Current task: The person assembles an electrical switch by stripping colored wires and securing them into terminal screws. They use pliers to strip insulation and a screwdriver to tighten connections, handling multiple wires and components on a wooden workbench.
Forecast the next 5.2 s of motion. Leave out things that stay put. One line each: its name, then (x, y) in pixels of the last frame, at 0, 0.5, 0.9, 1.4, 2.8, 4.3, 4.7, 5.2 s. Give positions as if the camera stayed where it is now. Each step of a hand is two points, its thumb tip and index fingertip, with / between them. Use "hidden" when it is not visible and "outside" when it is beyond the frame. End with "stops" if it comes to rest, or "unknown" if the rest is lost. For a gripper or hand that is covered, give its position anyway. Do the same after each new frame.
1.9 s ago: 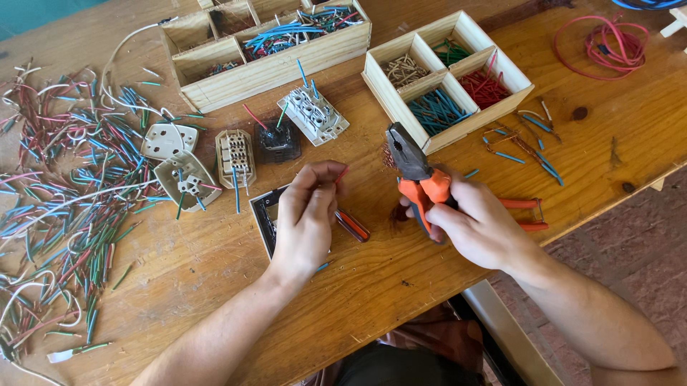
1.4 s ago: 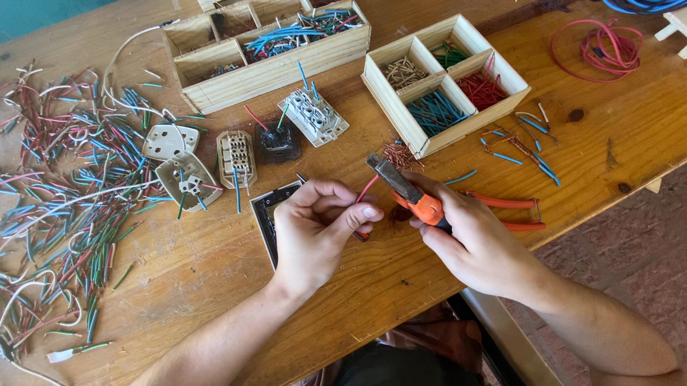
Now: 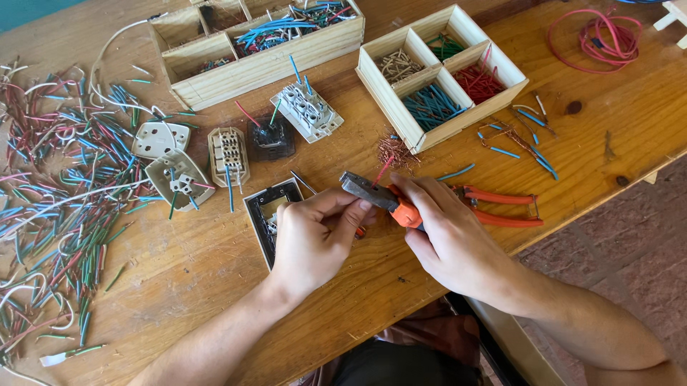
orange and grey combination pliers: (401, 211) (411, 227) (414, 231) (412, 223) (397, 236) (385, 249) stops
orange-handled pruning shears: (474, 202) (474, 202) (474, 202) (474, 202) (474, 202) (468, 197) (471, 201) (448, 173)
short red wire: (375, 186) (389, 195) (394, 197) (393, 196) (338, 186) (353, 175) (367, 187) (364, 187)
left hand: (365, 203)/(373, 205) (373, 215)/(382, 211) (377, 220)/(378, 225) (370, 220)/(374, 221) (329, 152)/(348, 176) (351, 189)/(356, 179) (367, 202)/(370, 196) (363, 201)/(370, 197)
right hand: (410, 229)/(394, 178) (408, 241)/(401, 194) (418, 250)/(408, 193) (411, 241)/(404, 212) (404, 250)/(394, 241) (452, 195)/(457, 178) (487, 230)/(488, 212) (468, 176)/(452, 208)

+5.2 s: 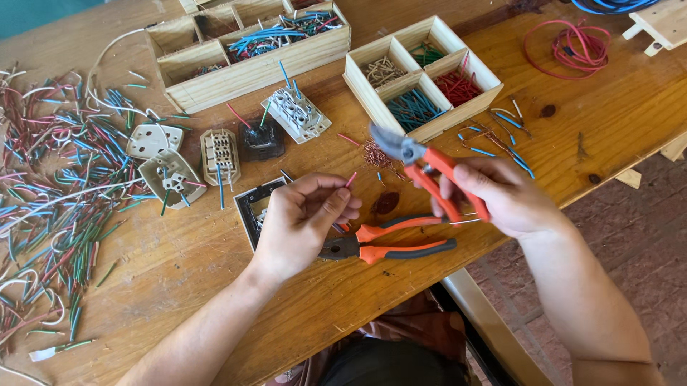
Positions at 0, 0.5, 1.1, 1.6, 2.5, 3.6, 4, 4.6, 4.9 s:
orange-handled pruning shears: (427, 168) (408, 152) (423, 173) (399, 211) (391, 210) (393, 214) (396, 215) (399, 206) (407, 179)
short red wire: (350, 182) (338, 173) (341, 179) (355, 193) (353, 190) (359, 211) (365, 215) (362, 204) (351, 195)
left hand: (349, 195)/(356, 192) (337, 185)/(345, 183) (341, 191)/(345, 190) (352, 204)/(355, 199) (349, 202)/(354, 201) (358, 222)/(360, 217) (357, 224)/(370, 229) (359, 227)/(377, 210) (354, 213)/(367, 179)
right hand: (445, 171)/(433, 202) (442, 175)/(417, 187) (422, 206)/(427, 153) (384, 215)/(381, 195) (380, 212)/(372, 200) (381, 202)/(376, 195) (383, 203)/(377, 196) (385, 208)/(374, 201) (392, 183)/(387, 181)

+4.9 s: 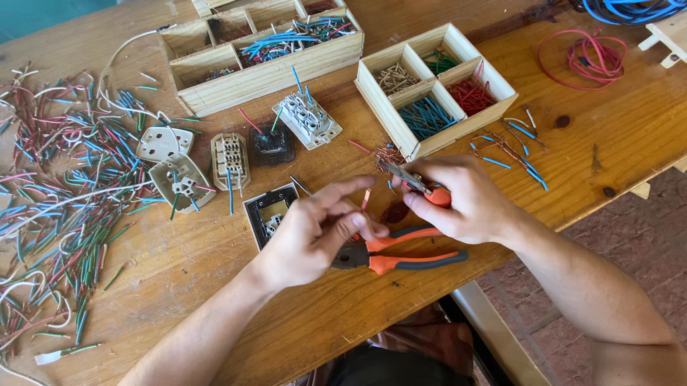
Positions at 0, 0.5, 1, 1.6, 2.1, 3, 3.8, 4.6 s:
orange and grey combination pliers: (381, 254) (381, 254) (381, 254) (381, 254) (392, 250) (384, 224) stops
orange-handled pruning shears: (430, 192) (456, 164) (434, 174) (447, 202) (466, 199) stops
short red wire: (364, 203) (358, 196) (331, 211) (298, 230) (299, 270) (311, 258) (310, 252) (306, 250)
left hand: (366, 221)/(379, 187) (361, 206)/(371, 214) (383, 215)/(390, 216) (300, 238)/(298, 236) (302, 252)/(305, 251) (309, 264)/(313, 261) (305, 255)/(300, 274) (304, 260)/(306, 248)
right hand: (405, 192)/(400, 189) (437, 154)/(423, 154) (432, 172)/(399, 161) (434, 217)/(431, 185) (409, 267)/(392, 237) (410, 207)/(372, 195) (403, 211)/(373, 201) (403, 210)/(377, 205)

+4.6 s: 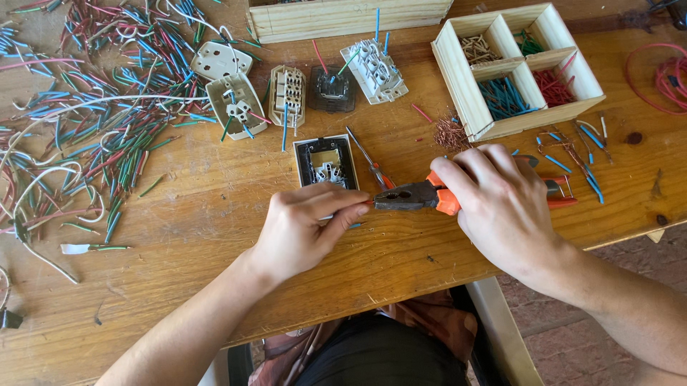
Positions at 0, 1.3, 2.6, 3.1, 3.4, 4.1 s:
left hand: (363, 211)/(366, 200) (361, 205)/(363, 200) (362, 205)/(363, 205) (362, 203)/(358, 224) (363, 204)/(366, 208) (356, 202)/(361, 200)

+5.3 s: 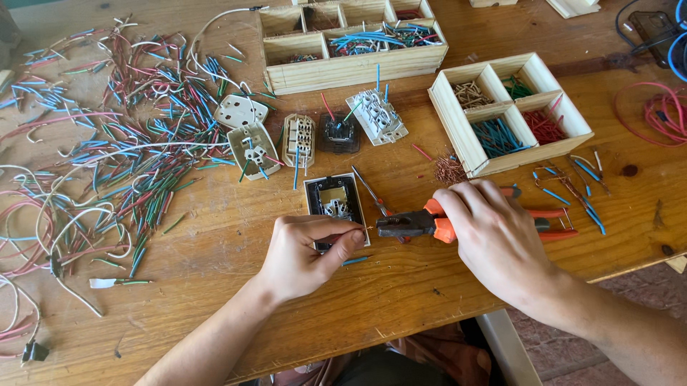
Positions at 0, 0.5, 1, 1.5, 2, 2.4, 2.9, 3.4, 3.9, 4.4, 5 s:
left hand: (359, 235)/(361, 235) (366, 240)/(367, 246) (367, 239)/(364, 256) (363, 237)/(365, 248) (362, 241)/(365, 239) (355, 242)/(362, 232) (354, 245)/(361, 232) (356, 242)/(363, 230) (351, 238)/(363, 230) (357, 240)/(363, 234) (356, 245)/(363, 236)

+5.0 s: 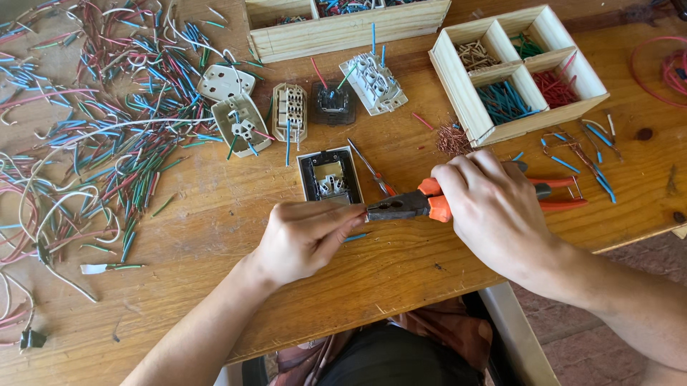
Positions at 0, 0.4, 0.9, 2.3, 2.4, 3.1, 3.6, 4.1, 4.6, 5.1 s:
short red wire: (361, 216) (361, 217) (361, 216) (361, 215) (355, 217) (357, 213) (358, 204) (355, 192) (376, 214) (377, 221)
left hand: (354, 222)/(361, 213) (358, 225)/(360, 223) (356, 227)/(362, 211) (357, 225)/(361, 212) (363, 233)/(366, 213) (356, 220)/(362, 216) (348, 217)/(352, 201) (344, 201)/(366, 216) (363, 224)/(377, 236) (373, 236)/(375, 244)
right hand: (463, 192)/(444, 185) (449, 194)/(442, 188) (450, 192)/(439, 188) (464, 192)/(451, 187) (467, 193)/(451, 185) (463, 193)/(452, 186) (471, 194)/(448, 181) (441, 217)/(442, 173) (399, 211)/(391, 193) (394, 208)/(388, 205)

